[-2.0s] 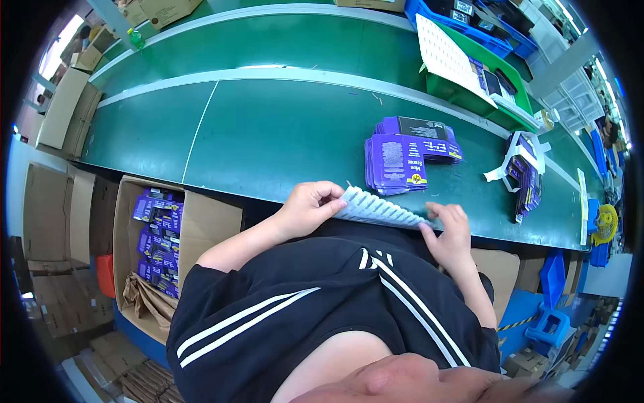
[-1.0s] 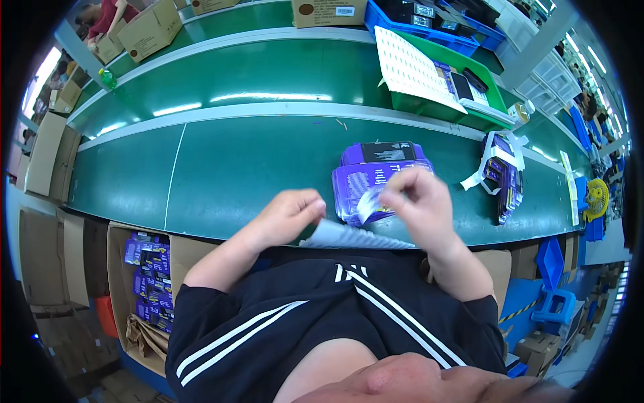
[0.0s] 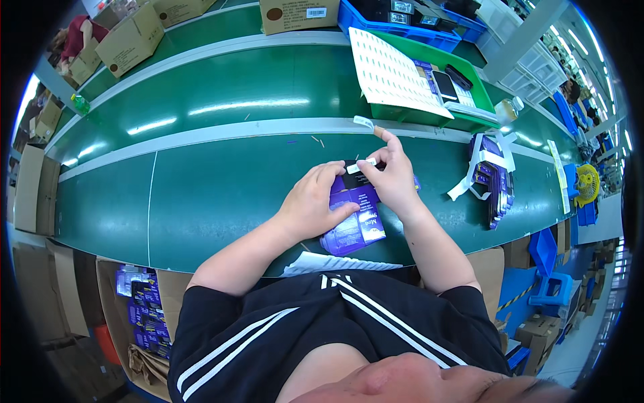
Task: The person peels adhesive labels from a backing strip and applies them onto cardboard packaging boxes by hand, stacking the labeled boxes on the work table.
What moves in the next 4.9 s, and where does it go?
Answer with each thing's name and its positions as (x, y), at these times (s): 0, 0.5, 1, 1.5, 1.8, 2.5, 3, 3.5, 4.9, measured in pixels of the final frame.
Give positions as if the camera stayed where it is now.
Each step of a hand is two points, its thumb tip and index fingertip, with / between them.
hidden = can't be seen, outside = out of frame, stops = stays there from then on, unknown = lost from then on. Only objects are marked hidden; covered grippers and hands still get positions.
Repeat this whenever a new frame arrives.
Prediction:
flat purple box: (360, 199) (360, 200) (363, 200) (367, 199) (374, 197) (368, 193) (358, 197) (250, 198) (241, 197)
white barcode label: (359, 166) (357, 169) (354, 170) (360, 169) (358, 171) (367, 158) (355, 159) (245, 175) (240, 176)
white barcode label: (363, 122) (357, 129) (364, 122) (367, 126) (368, 126) (379, 112) (424, 115) (397, 159) (355, 171)
left hand: (350, 205)/(341, 171) (350, 209)/(341, 167) (352, 207)/(346, 175) (356, 203)/(355, 172) (363, 197)/(358, 163) (348, 163)/(344, 138) (326, 165)/(335, 152) (236, 176)/(228, 160) (349, 222)/(350, 195)
right hand: (363, 164)/(376, 133) (362, 168)/(370, 138) (367, 167)/(374, 134) (370, 164)/(377, 135) (370, 166)/(377, 136) (400, 196)/(390, 131) (393, 200)/(408, 134) (407, 164)/(414, 152) (362, 170)/(367, 153)

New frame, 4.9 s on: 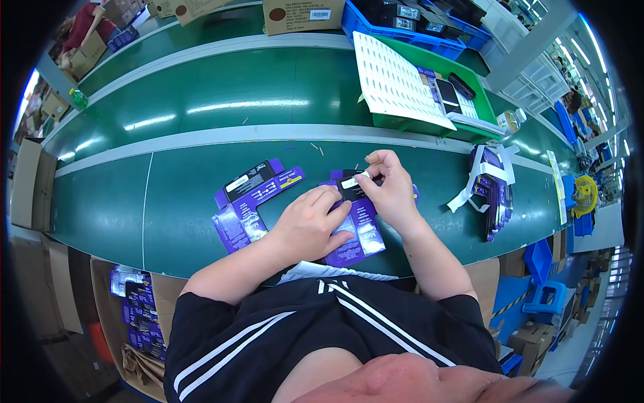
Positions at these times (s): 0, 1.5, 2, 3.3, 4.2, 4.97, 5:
flat purple box: (362, 213) (344, 203) (249, 191) (248, 204) stops
flat purple box: hidden hidden (348, 218) (360, 216) (361, 214) stops
white barcode label: (354, 180) hidden (238, 182) stops
white barcode label: hidden hidden hidden (356, 179) (353, 181) (366, 169) (356, 170)
white barcode label: hidden hidden hidden (364, 133) (356, 140) (374, 119) (370, 115)
left hand: (347, 232)/(349, 205) (343, 193)/(336, 129) (288, 231)/(281, 199) (341, 206)/(339, 189) (342, 210)/(344, 196) (361, 201)/(361, 159) (365, 201)/(366, 154)
right hand: (361, 179)/(367, 162) (369, 197)/(353, 139) (356, 249)/(351, 230) (371, 166)/(376, 142) (366, 175)/(370, 149) (385, 198)/(369, 145) (378, 195)/(362, 142)

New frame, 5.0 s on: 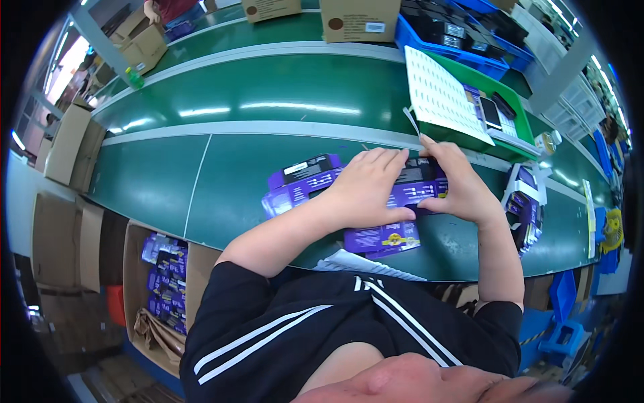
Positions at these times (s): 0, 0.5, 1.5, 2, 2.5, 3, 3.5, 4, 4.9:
flat purple box: (399, 204) (305, 191) (294, 189) (294, 189) (294, 189) (294, 189) hidden hidden hidden
flat purple box: hidden (394, 210) (397, 210) (397, 210) (400, 212) (397, 210) (324, 178) (307, 188) (298, 188)
white barcode label: (396, 166) (286, 172) (290, 170) (290, 170) (290, 170) (290, 170) hidden hidden hidden
white barcode label: (412, 120) (407, 173) (396, 180) (392, 181) (395, 180) (400, 178) hidden hidden (292, 166)
left hand: (402, 198)/(406, 154) (338, 184)/(336, 148) (380, 215)/(380, 199) (379, 215)/(382, 198) (390, 211)/(398, 191) (390, 203)/(395, 174) (332, 181)/(328, 136) (311, 191)/(305, 155) (349, 265)/(346, 268)
right hand: (415, 195)/(404, 144) (422, 168)/(422, 176) (407, 174)/(408, 180) (405, 174)/(406, 180) (407, 178)/(411, 172) (430, 207)/(420, 161) (409, 188)/(411, 146) (405, 206)/(397, 178) (374, 274)/(374, 264)

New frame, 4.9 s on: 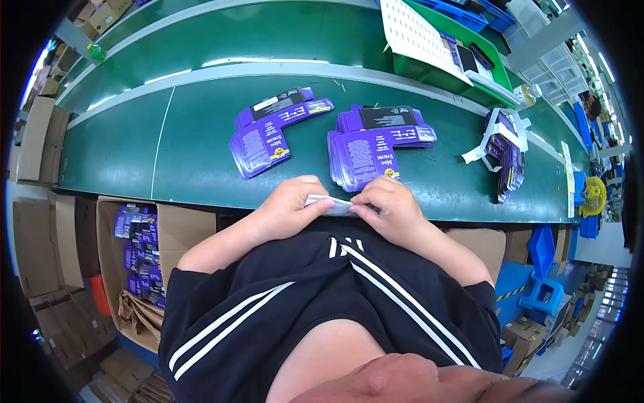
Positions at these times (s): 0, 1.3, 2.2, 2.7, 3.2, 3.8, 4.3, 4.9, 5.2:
smartphone: (467, 60) (467, 60) (467, 57) (473, 44) (472, 30) (475, 28) (458, 54) (458, 41) (458, 41)
white barcode label: hidden (382, 85) (477, 44) (491, 23) (495, 11) (498, 12) (483, 23) (458, 41) (393, 113)
left hand: (329, 202)/(325, 207) (361, 150)/(360, 134) (368, 149)/(384, 124) (368, 152)/(381, 127) unknown
right hand: (357, 212)/(356, 200) (386, 112)/(392, 93) (469, 58)/(482, 49) (468, 56)/(489, 34) (465, 44)/(491, 22) (468, 40)/(492, 20) (451, 53)/(476, 39) (467, 42)/(468, 42) (405, 107)/(411, 101)

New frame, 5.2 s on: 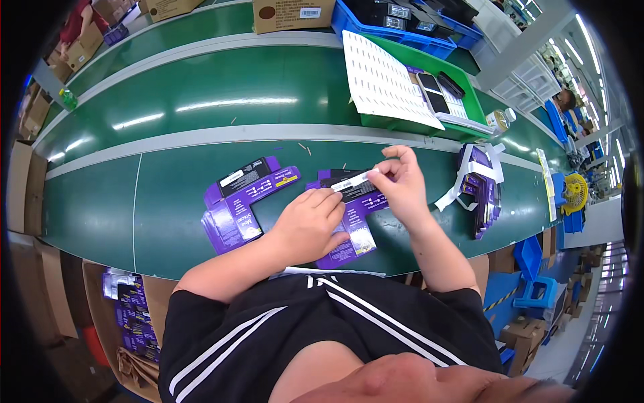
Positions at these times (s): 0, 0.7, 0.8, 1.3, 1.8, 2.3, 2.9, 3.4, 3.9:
flat purple box: (353, 213) (351, 213) (347, 212) (247, 200) (217, 209) stops
white barcode label: (342, 185) (345, 182) (345, 176) (281, 178) (228, 180) stops
white barcode label: (362, 177) (365, 150) (366, 146) (379, 169) (373, 164) (383, 163) (382, 165) (343, 179) (339, 181)
left hand: (345, 231)/(344, 208) (340, 218)/(336, 193) (345, 212)/(342, 176) (262, 196)/(251, 154) (273, 186)/(271, 153) (263, 180)/(243, 193) (252, 171)/(238, 187) (325, 215)/(330, 200) (328, 219)/(331, 200)
right hand: (374, 169)/(381, 161) (393, 203)/(367, 160) (391, 202)/(367, 156) (390, 167)/(398, 144) (384, 163)/(391, 145) (393, 161)/(400, 146) (392, 163)/(399, 147) (353, 175)/(358, 156) (349, 175)/(353, 160)

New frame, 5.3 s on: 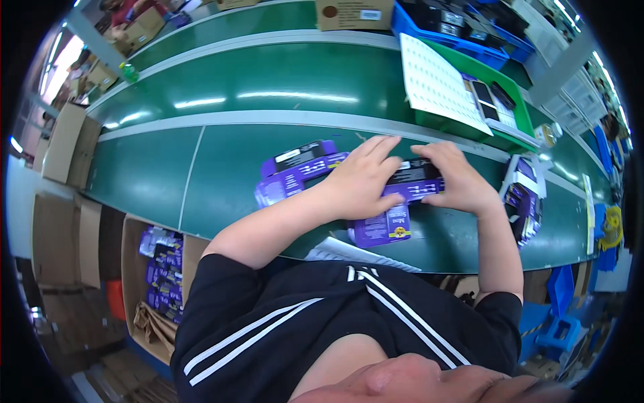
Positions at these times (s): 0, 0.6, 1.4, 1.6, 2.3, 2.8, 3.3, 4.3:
flat purple box: (392, 197) (327, 159) (290, 181) stops
flat purple box: hidden (385, 201) (385, 201) (385, 201) (387, 204) (387, 204) (387, 203) (374, 192)
white barcode label: (404, 165) (353, 160) (288, 157) stops
white barcode label: hidden hidden hidden hidden (398, 132) (391, 139) (386, 144) (385, 110)
left hand: (396, 195)/(397, 165) (345, 165)/(339, 115) (333, 257)/(335, 251) (331, 250)/(333, 246) (372, 197)/(364, 162) (373, 202)/(364, 169) (375, 199)/(376, 171) (377, 185)/(375, 131)
right hand: (426, 199)/(411, 151) (426, 190)/(427, 161) (382, 263)/(379, 251) (380, 261)/(375, 255) (401, 163)/(410, 138) (392, 166)/(403, 144) (394, 168)/(400, 146) (401, 189)/(399, 134)

